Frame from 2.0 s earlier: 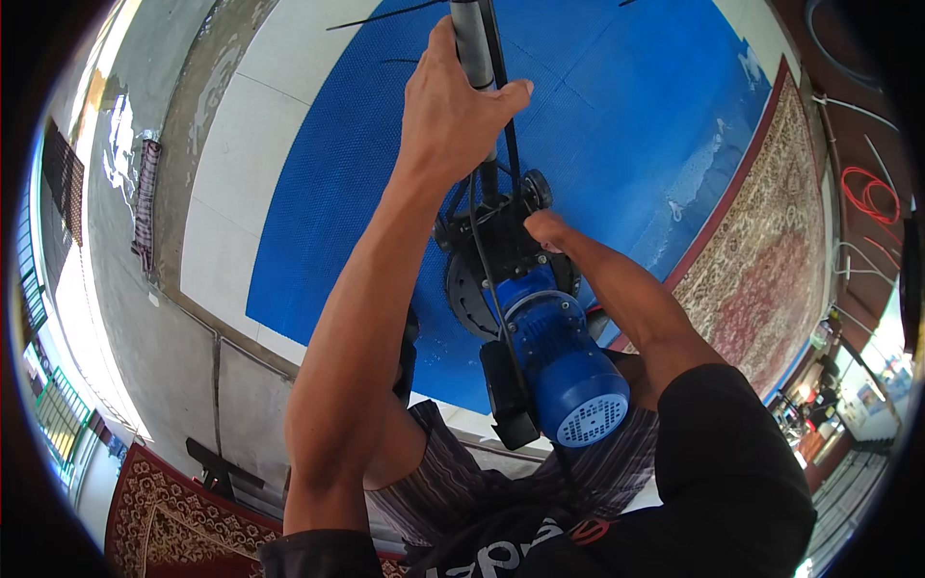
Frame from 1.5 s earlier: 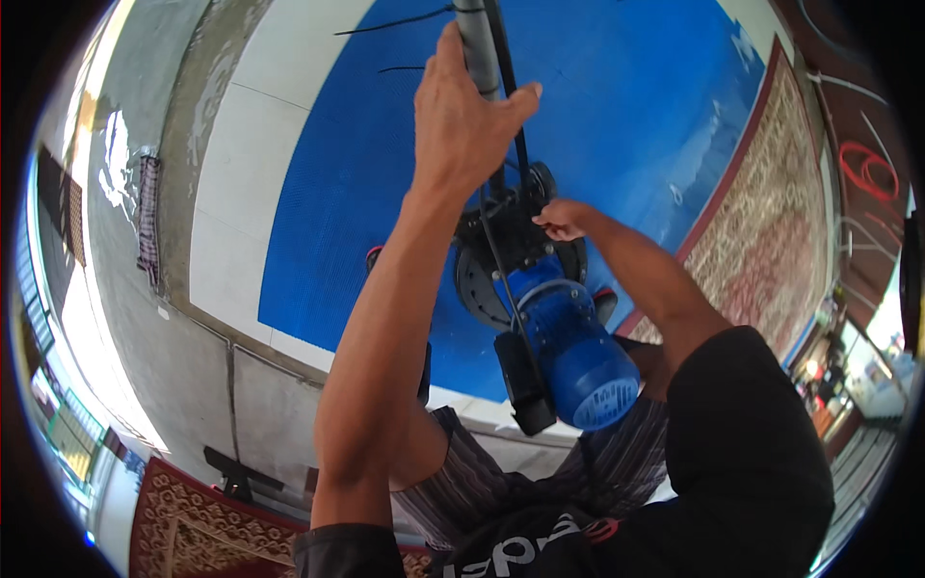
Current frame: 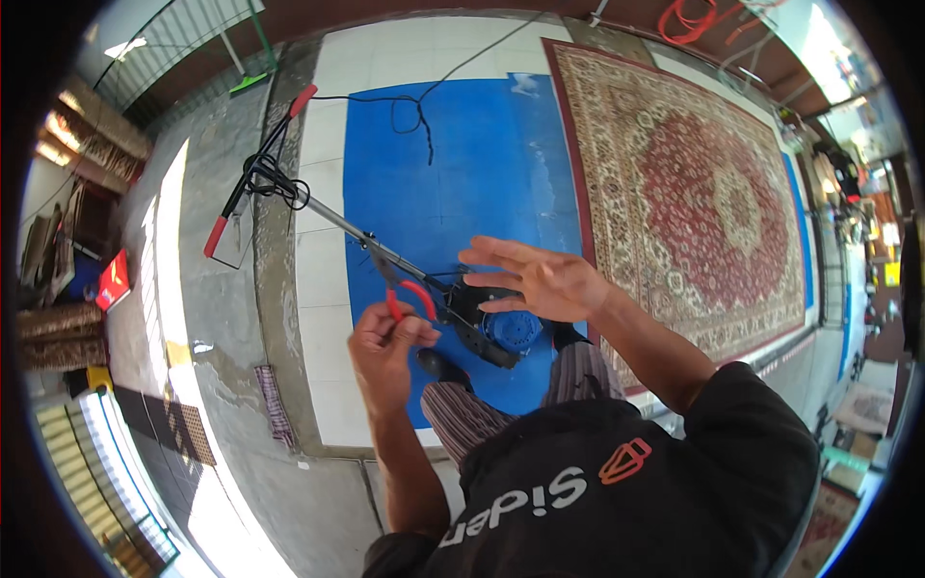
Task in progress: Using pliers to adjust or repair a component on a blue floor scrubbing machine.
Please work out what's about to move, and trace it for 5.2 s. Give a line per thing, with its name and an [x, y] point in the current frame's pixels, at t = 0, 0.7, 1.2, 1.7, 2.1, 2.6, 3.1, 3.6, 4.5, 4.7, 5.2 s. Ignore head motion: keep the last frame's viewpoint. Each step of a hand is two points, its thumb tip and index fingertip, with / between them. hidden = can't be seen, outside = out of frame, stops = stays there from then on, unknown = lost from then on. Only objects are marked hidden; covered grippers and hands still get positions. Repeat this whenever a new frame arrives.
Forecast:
red-handled pliers: [399, 286] [458, 361] [433, 438] [429, 379] [450, 344] [468, 313] [438, 306] [434, 301] [439, 304] stops
left hand: [414, 310]/[410, 305] [463, 387]/[465, 378] [423, 462]/[431, 455] [391, 383]/[391, 380] [434, 327]/[436, 325] [458, 315]/[462, 310] [444, 297]/[444, 304] [437, 290]/[437, 297] [442, 294]/[442, 300] stops
right hand: [547, 260]/[476, 244] [484, 399]/[476, 381] [437, 461]/[435, 465] [419, 380]/[413, 378] [451, 342]/[462, 349] [471, 318]/[481, 319] [462, 311]/[472, 309] stops

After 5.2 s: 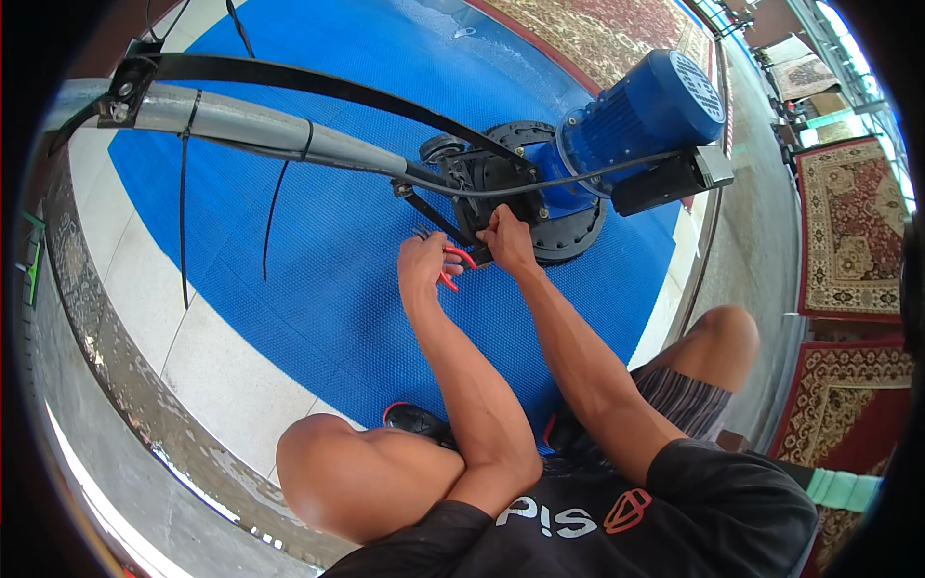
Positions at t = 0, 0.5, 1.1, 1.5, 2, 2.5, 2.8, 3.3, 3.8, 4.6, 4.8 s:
red-handled pliers: [449, 256] [462, 259] [522, 228] [508, 227] [506, 229] [509, 224] [500, 229] hidden hidden [503, 228] [510, 221]
left hand: [442, 234]/[445, 246] [459, 237]/[461, 248] [471, 238]/[467, 239] [455, 240]/[453, 250] [449, 233]/[449, 245] [445, 231]/[446, 240] [444, 230]/[440, 233] [444, 226]/[436, 226] [453, 219]/[444, 226] [442, 221]/[434, 230] [446, 216]/[440, 224]
right hand: [482, 231]/[495, 228] [488, 233]/[501, 229] [519, 238]/[522, 233] [510, 232]/[512, 228] [513, 230]/[521, 224] [515, 232]/[524, 221] [511, 231]/[516, 223] [505, 227]/[510, 222] [527, 228]/[527, 222] [513, 231]/[520, 226] [518, 226]/[524, 221]

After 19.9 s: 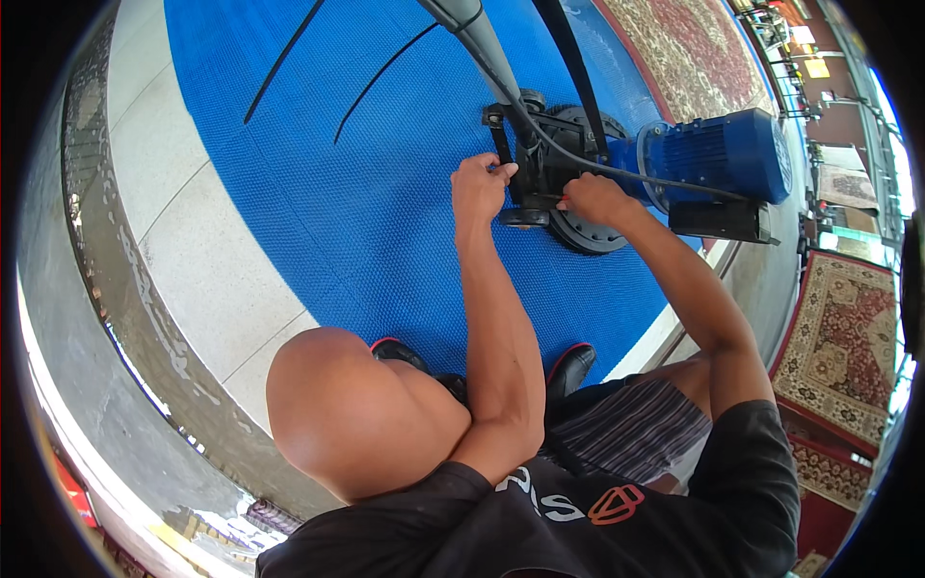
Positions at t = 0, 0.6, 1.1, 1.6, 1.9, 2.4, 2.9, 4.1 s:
red-handled pliers: [558, 198] hidden hidden hidden [559, 196] [573, 193] [571, 192] [576, 205]
right hand: [563, 209]/[576, 203] [562, 199]/[568, 193] [564, 197]/[567, 192] [574, 200]/[583, 206] [580, 202]/[586, 206] [578, 206]/[592, 207] [559, 212]/[587, 220] [571, 218]/[580, 229]

